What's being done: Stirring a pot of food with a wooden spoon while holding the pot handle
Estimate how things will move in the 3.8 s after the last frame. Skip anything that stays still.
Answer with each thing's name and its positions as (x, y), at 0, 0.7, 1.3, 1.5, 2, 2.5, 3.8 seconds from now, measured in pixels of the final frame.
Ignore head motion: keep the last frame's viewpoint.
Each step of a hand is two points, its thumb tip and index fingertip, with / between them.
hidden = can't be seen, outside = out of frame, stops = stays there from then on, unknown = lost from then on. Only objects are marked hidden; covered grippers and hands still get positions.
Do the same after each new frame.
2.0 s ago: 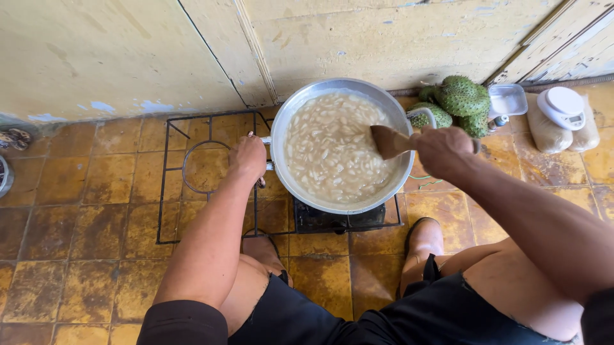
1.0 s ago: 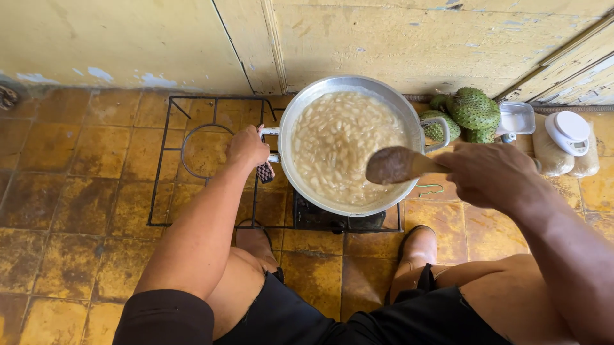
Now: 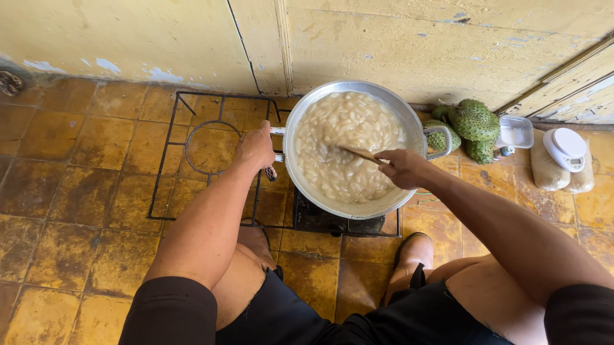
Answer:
wooden spoon: (368, 156) (387, 180) (364, 165) (364, 156) (388, 159) (392, 180) (413, 163)
left hand: (264, 156)/(266, 138) (258, 155)/(264, 127) (265, 153)/(265, 128) (264, 154)/(265, 126) (268, 140)/(271, 129) (267, 140)/(272, 133) (271, 140)/(286, 128)
right hand: (382, 166)/(376, 158) (414, 192)/(401, 184) (369, 185)/(367, 175) (373, 169)/(370, 159) (414, 175)/(404, 165) (407, 197)/(402, 191) (438, 186)/(425, 165)

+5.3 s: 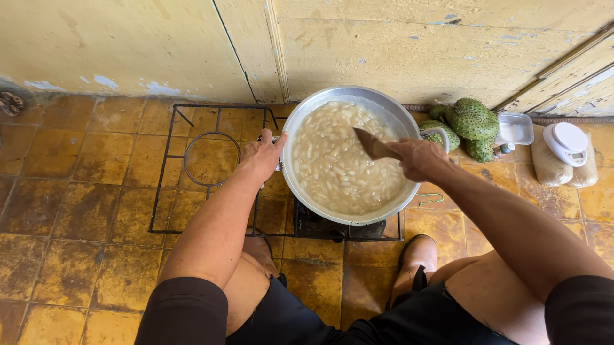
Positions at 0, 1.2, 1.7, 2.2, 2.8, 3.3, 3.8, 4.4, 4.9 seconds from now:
wooden spoon: (386, 150) (393, 195) (393, 195) (393, 195) (393, 195) (390, 194) (386, 179) (407, 160) (410, 154)
checkered pot holder: (262, 182) (267, 178) (268, 164) (264, 160) (265, 156) (246, 161) (240, 162) stops
left hand: (265, 151)/(285, 137) (262, 151)/(279, 133) (259, 152)/(278, 132) (257, 154)/(276, 131) (259, 160)/(254, 124) (226, 168)/(218, 138) (222, 127)/(215, 122) unknown
right hand: (401, 165)/(388, 149) (423, 139)/(426, 121) (420, 156)/(421, 172) (407, 167)/(405, 171) (417, 189)/(436, 184) (415, 221)/(426, 223) (405, 193)/(405, 191) (441, 172)/(439, 164) (428, 164)/(415, 152)

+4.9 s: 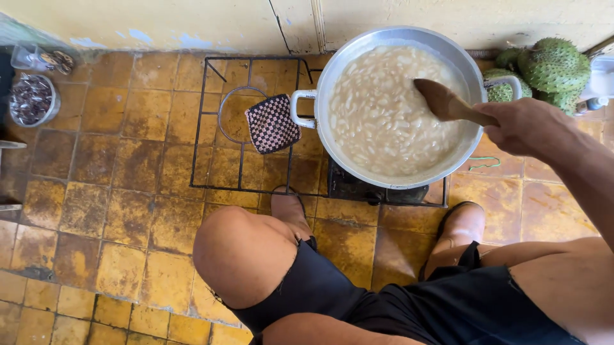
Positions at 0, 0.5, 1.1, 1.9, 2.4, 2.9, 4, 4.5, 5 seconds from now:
wooden spoon: (464, 111) (440, 117) (473, 139) (440, 123) (445, 96) (421, 123) (429, 116) (455, 111) (449, 138)
right hand: (487, 123)/(471, 109) (473, 129)/(452, 108) (520, 152)/(506, 152) (477, 132)/(460, 118) (464, 114)/(451, 95) (440, 137)/(427, 119) (436, 132)/(429, 113) (487, 132)/(477, 113) (467, 152)/(463, 140)

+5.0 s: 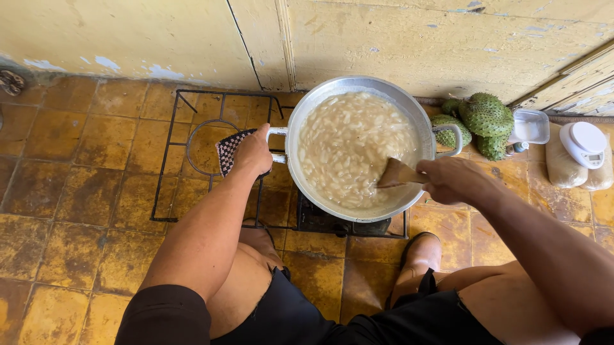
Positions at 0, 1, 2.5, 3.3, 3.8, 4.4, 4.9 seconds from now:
wooden spoon: (410, 175) (424, 117) (427, 143) (396, 156) (430, 151) (381, 151) (417, 162)
right hand: (426, 189)/(422, 178) (455, 133)/(432, 118) (457, 156)/(440, 140) (433, 165)/(412, 155) (460, 156)/(437, 150) (392, 166)/(385, 153) (451, 173)/(438, 163)

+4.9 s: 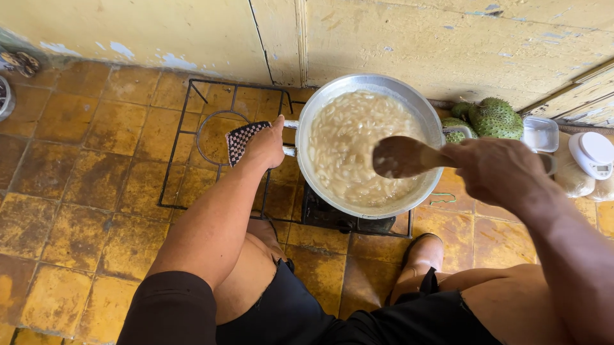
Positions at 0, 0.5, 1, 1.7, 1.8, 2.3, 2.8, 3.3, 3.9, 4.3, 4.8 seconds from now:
wooden spoon: (429, 158) (420, 192) (391, 161) (415, 175) (407, 188) (372, 183) (372, 161) (412, 159) (418, 193) (389, 166) (419, 154)
right hand: (463, 170)/(450, 160) (440, 204)/(436, 193) (399, 174)/(396, 161) (449, 192)/(431, 181) (442, 204)/(424, 194) (384, 202)/(380, 191) (379, 171)/(375, 161) (423, 167)/(415, 160) (434, 207)/(426, 198) (399, 183)/(394, 171) (429, 163)/(420, 153)

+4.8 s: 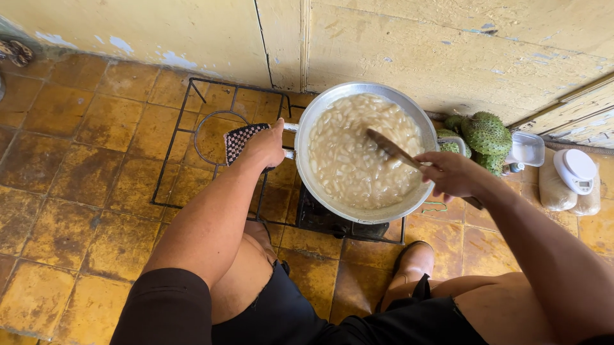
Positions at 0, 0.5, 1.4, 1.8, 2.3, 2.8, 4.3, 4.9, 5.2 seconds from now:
wooden spoon: (414, 163) (406, 207) (370, 169) (399, 162) (413, 195) (418, 194) (435, 204) (389, 164) (384, 150)
right hand: (424, 171)/(415, 161) (441, 219)/(419, 213) (378, 183)/(371, 172) (404, 166)/(399, 157) (450, 210)/(426, 199) (437, 207)/(423, 200) (464, 214)/(459, 216) (400, 179)/(398, 170) (401, 167)/(393, 158)

